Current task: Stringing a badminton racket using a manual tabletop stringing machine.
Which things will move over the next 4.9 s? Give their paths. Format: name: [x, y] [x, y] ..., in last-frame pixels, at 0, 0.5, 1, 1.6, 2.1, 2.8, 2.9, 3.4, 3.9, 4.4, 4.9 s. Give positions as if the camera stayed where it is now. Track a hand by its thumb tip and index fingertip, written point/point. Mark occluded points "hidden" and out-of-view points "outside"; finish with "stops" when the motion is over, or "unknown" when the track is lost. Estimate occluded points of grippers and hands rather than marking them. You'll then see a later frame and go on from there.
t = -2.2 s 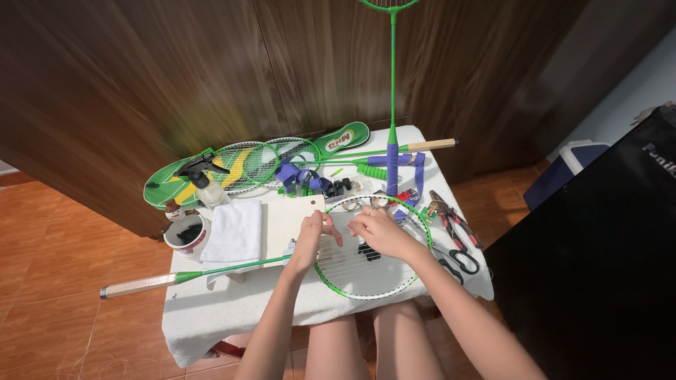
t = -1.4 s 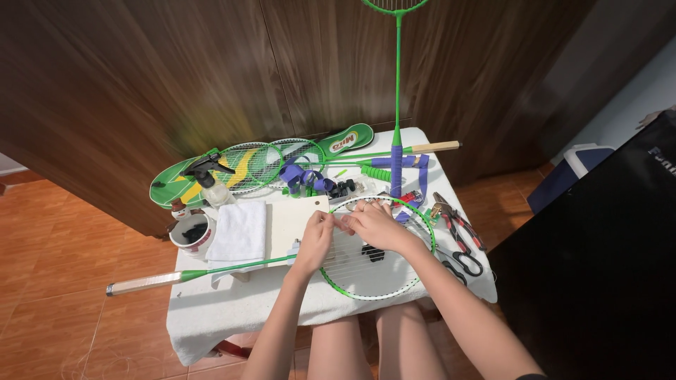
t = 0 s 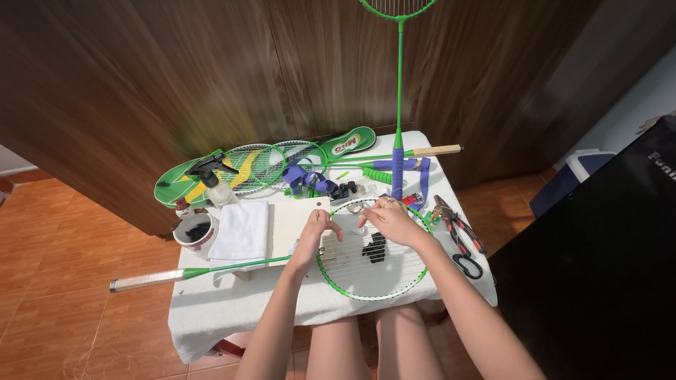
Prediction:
left hand: [322, 210]/[338, 239] [317, 209]/[337, 238] [318, 212]/[337, 238] [315, 210]/[334, 237] [341, 213]/[347, 224] [330, 205]/[342, 234] [331, 205]/[343, 234] [342, 209]/[348, 216] [341, 211]/[349, 226] [341, 210]/[351, 223] [336, 209]/[342, 207]
right hand: [362, 213]/[360, 226] [354, 219]/[354, 230] [354, 212]/[357, 229] [350, 215]/[357, 231] [355, 205]/[359, 224] [366, 208]/[366, 221] [363, 212]/[368, 222] [362, 219]/[363, 218] [371, 215]/[368, 214] [373, 212]/[376, 213] [360, 214]/[361, 215]

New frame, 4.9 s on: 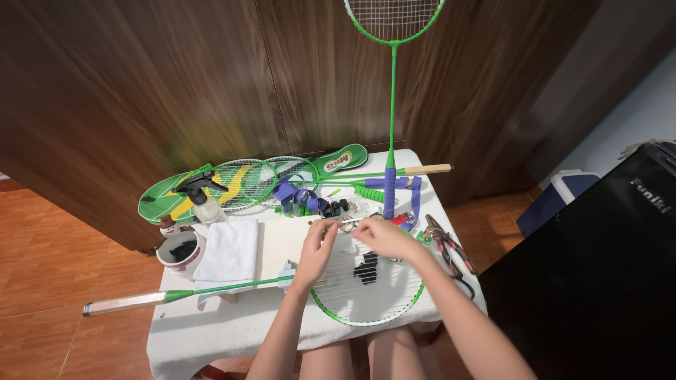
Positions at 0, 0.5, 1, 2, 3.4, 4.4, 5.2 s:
thin white racket string: [348, 229] [344, 223] [361, 221] [359, 224] [375, 216] [390, 209] [450, 187]
left hand: [335, 228]/[341, 226] [334, 228]/[342, 231] [333, 228]/[341, 244] [330, 226]/[343, 225] [345, 234]/[341, 234] [324, 234]/[330, 226] [324, 234]/[330, 225]
right hand: [358, 233]/[359, 234] [349, 215]/[349, 238] [374, 224]/[375, 222] [376, 225]/[375, 226] [382, 211]/[374, 218] [401, 195]/[394, 200] [413, 186]/[406, 197]

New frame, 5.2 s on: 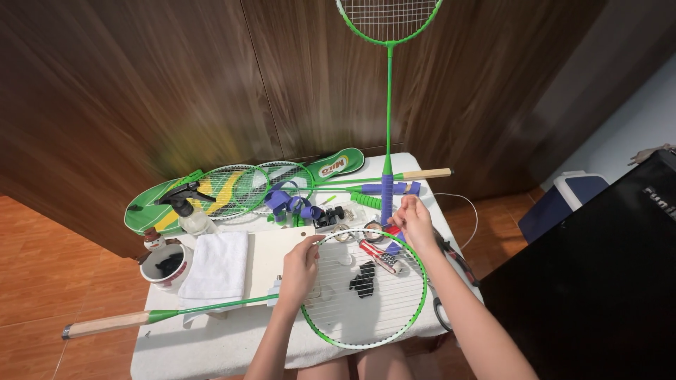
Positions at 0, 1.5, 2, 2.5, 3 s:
thin white racket string: [449, 195] [460, 218] [471, 240] [468, 221] [465, 221]
left hand: [315, 247]/[322, 237] [313, 247]/[321, 238] [315, 248]/[323, 239] [310, 291]/[298, 266] [304, 302]/[296, 276]
right hand: [410, 194]/[402, 205] [383, 224]/[377, 222] [381, 223]/[370, 226] [382, 220]/[376, 228] [382, 219]/[376, 228]

